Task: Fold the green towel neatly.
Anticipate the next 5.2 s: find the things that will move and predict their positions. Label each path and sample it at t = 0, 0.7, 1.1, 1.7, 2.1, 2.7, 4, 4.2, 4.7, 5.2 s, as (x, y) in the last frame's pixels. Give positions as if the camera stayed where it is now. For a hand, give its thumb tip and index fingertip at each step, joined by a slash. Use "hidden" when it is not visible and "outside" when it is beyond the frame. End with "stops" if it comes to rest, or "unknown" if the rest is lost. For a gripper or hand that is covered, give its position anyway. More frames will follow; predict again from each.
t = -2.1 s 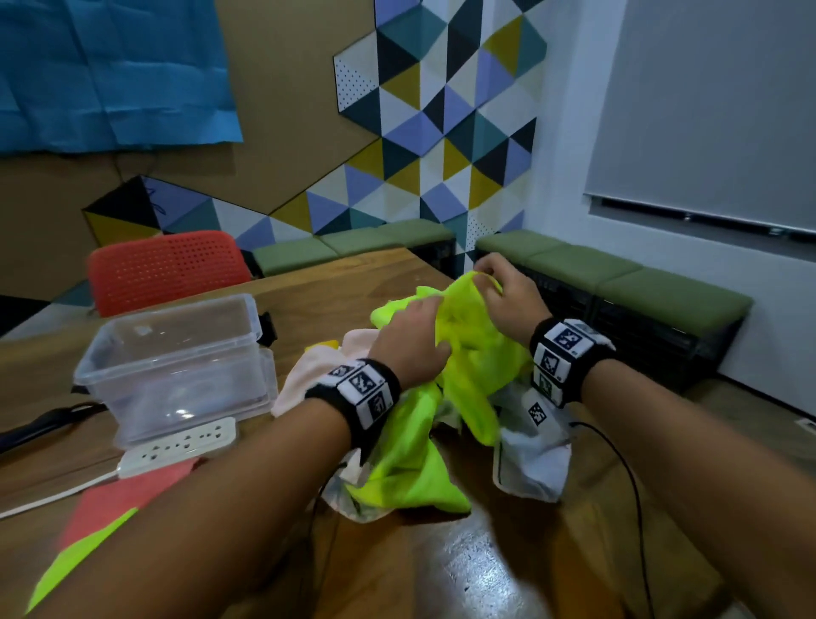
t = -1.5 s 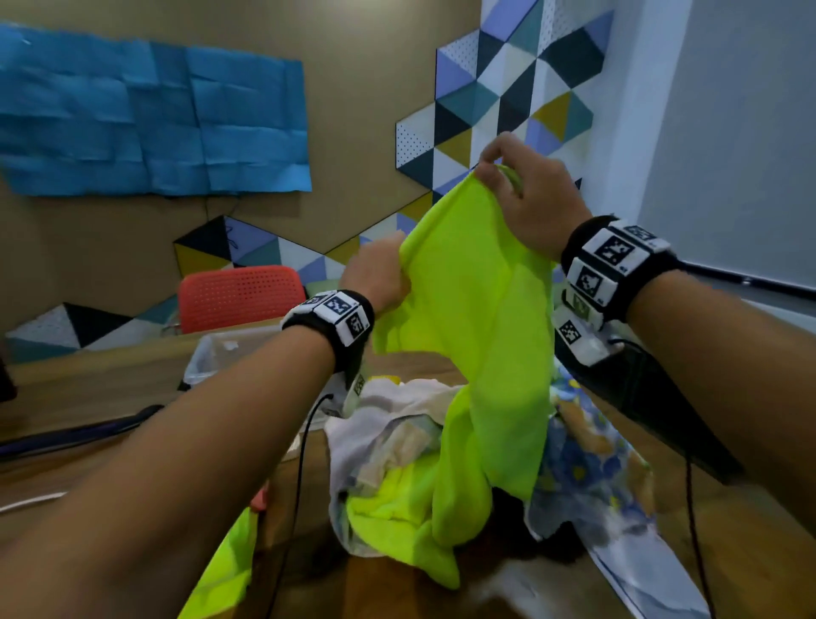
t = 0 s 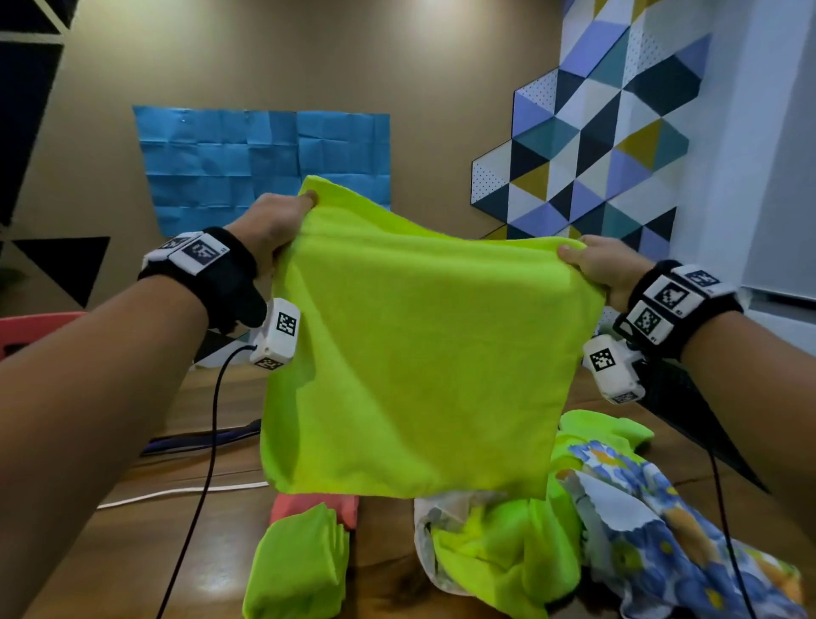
neon green towel: (423, 351) (423, 460) (427, 432) (426, 409) (414, 392) (409, 338) (415, 322) (419, 332) (413, 494) outside
left hand: (321, 185)/(323, 209) (305, 423)/(316, 413) (306, 377)/(313, 361) (306, 360)/(312, 342) (302, 331)/(306, 324) (289, 284)/(283, 275) (281, 251)/(281, 265) (279, 260)/(277, 278) (231, 397)/(232, 425) outside
right hand: (556, 236)/(557, 245) (537, 396)/(528, 365) (548, 360)/(534, 350) (535, 338)/(524, 328) (544, 347)/(527, 331) (539, 279)/(545, 286) (550, 257)/(547, 272) (554, 265)/(552, 292) (566, 391)/(563, 411) (537, 589)/(578, 598)

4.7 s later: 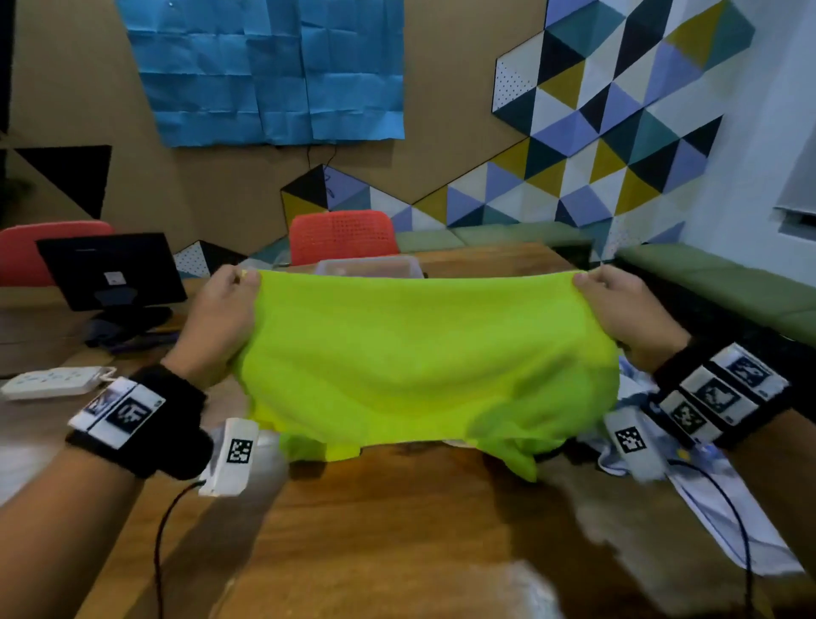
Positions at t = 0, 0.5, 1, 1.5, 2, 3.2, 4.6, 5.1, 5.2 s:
neon green towel: (423, 357) (424, 518) (410, 519) (417, 531) (429, 523) (484, 517) (500, 518) stops
left hand: (256, 267)/(259, 292) (289, 454)/(282, 478) (254, 561)/(257, 493) (250, 583)/(264, 471) (271, 495)/(270, 464) (512, 424)/(514, 417) (449, 616)/(467, 490) (436, 565)/(471, 543) (442, 552)/(469, 541)
right hand: (574, 273)/(569, 293) (528, 441)/(563, 447) (561, 510)/(556, 434) (552, 531)/(531, 442) outside/(254, 574) (578, 584)/(535, 541) (563, 509)/(553, 498) (608, 562)/(573, 533) (618, 579)/(583, 567)

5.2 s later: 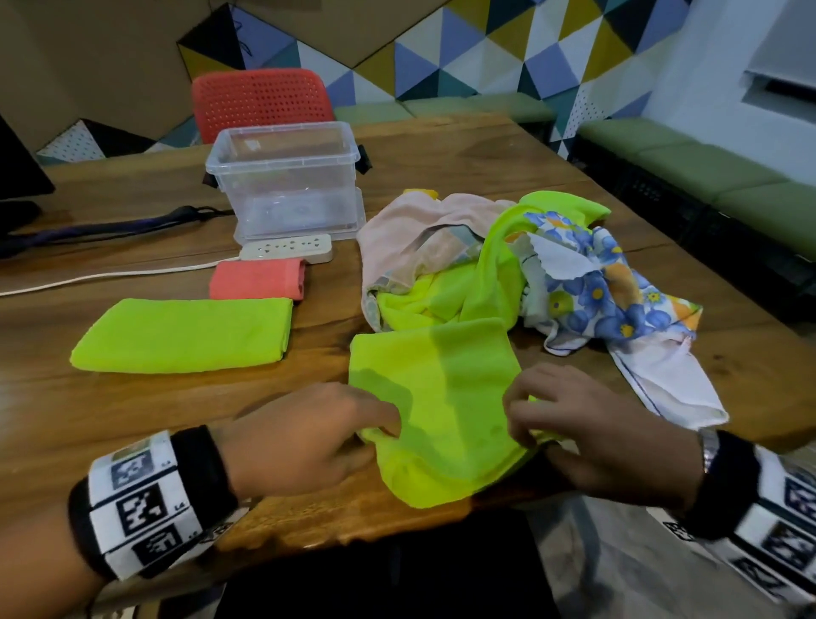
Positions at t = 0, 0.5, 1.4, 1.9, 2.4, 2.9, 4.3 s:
neon green towel: (440, 408) (444, 392) (444, 367) (433, 364) (386, 404) (386, 440) (413, 387)
left hand: (378, 450)/(408, 436) (383, 436)/(398, 429) (371, 365)/(389, 348) (378, 352)/(369, 336) (345, 397)/(338, 366) (349, 467)/(354, 459) (399, 354)/(407, 360)
right hand: (557, 456)/(523, 450) (585, 492)/(548, 465) (509, 344)/(509, 308) (469, 329)/(483, 308) (441, 385)/(432, 353) (426, 517)/(395, 431) (422, 361)/(435, 349)

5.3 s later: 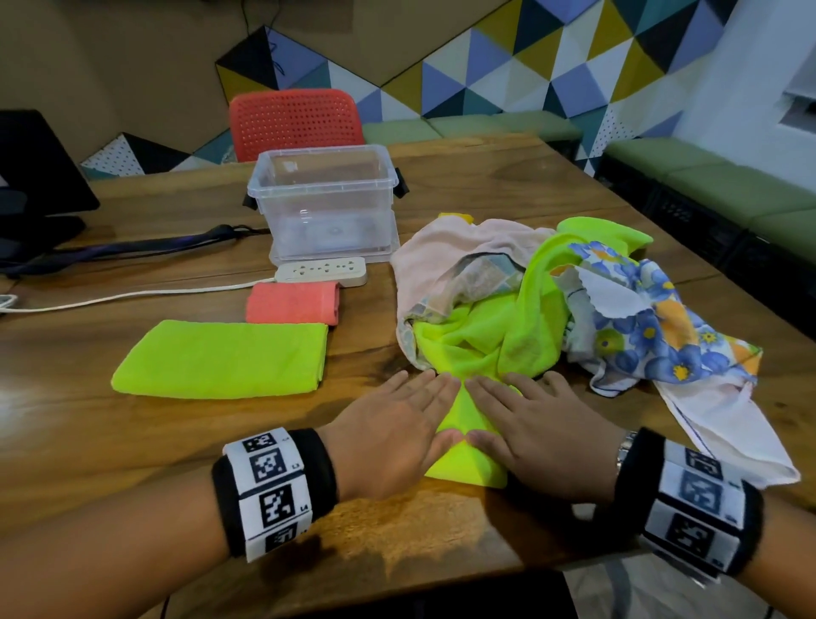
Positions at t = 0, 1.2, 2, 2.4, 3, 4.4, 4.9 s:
neon green towel: (464, 437) (269, 318) (349, 283) (361, 280) (267, 313) (281, 347) (281, 350)
folded neon green towel: (223, 359) (234, 367) (279, 352) (290, 362) (285, 385) stops
left hand: (457, 434)/(458, 378) (206, 356)/(166, 347) (303, 312)/(273, 289) (282, 346)/(300, 332) (233, 371)/(247, 307) (279, 340)/(281, 300) (281, 346)/(284, 307)
right hand: (468, 426)/(485, 405) (268, 317)/(275, 309) (350, 279)/(361, 268) (369, 273)/(366, 268) (277, 303)/(293, 292) (287, 342)/(293, 307) (284, 346)/(294, 311)

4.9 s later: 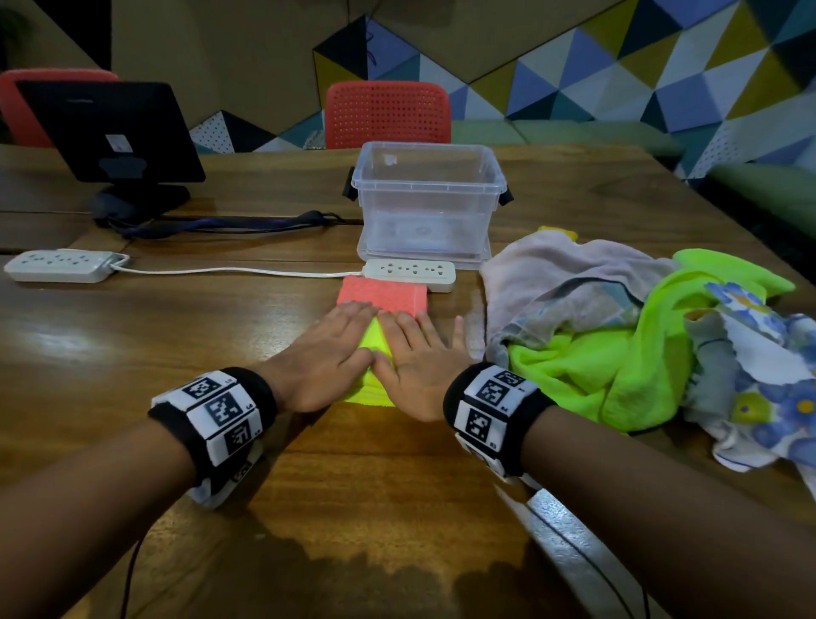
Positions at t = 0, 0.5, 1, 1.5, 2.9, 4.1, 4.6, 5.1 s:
neon green towel: (372, 354) (373, 342) (367, 334) (381, 336) stops
neon green towel: (657, 342) (657, 342) (657, 342) (657, 342) (745, 234) (726, 93) (695, 167) (703, 184)
left hand: (371, 348)/(373, 306) (369, 339)/(384, 300) (358, 315)/(375, 280) (387, 311)/(395, 271) outside outside (542, 16)/(546, 16) (542, 129)/(551, 133)
right hand: (373, 348)/(383, 311) (388, 338)/(383, 306) (386, 317)/(378, 281) (433, 299)/(424, 270) (765, 188)/(776, 165) outside outside outside

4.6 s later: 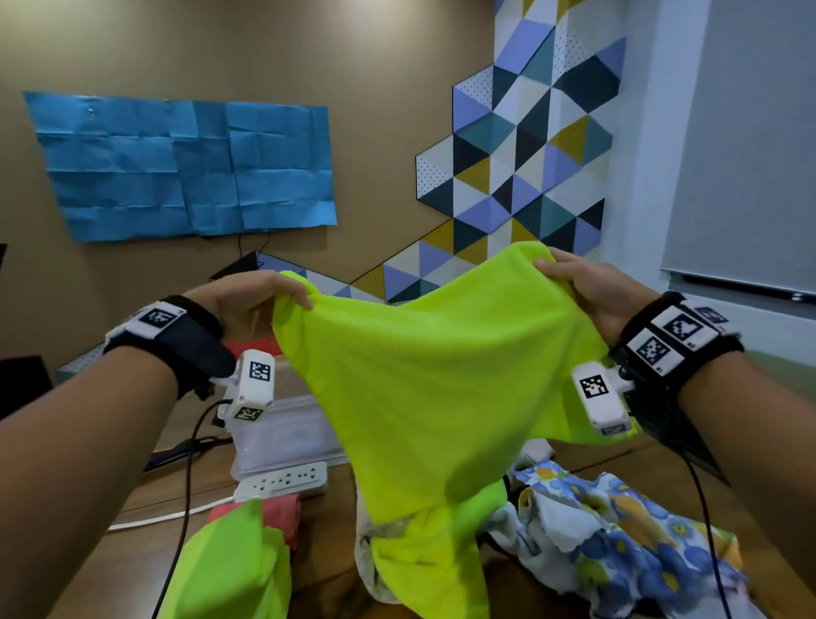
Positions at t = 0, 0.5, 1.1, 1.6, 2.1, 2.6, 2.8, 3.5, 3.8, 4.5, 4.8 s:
neon green towel: (440, 376) (449, 385) (428, 377) (439, 351) (427, 335) (427, 341) (439, 343) (435, 346) (429, 339) (416, 315) (414, 335)
left hand: (314, 315)/(325, 306) (339, 370)/(352, 366) (305, 327)/(309, 311) (288, 304)/(301, 275) (283, 270)/(293, 260) (278, 278)/(292, 270) (290, 288)/(301, 278) (282, 300)/(291, 290) (285, 285)/(283, 278) (276, 261)/(273, 261) (273, 285)/(275, 273)
right hand: (532, 265)/(514, 257) (540, 232)/(521, 236) (552, 290)/(539, 279) (568, 273)/(557, 263) (573, 270)/(562, 263) (576, 271)/(566, 268) (586, 276)/(577, 276) (591, 279)/(575, 279) (580, 283)/(567, 279) (560, 251)/(559, 256) (554, 278)/(553, 272)

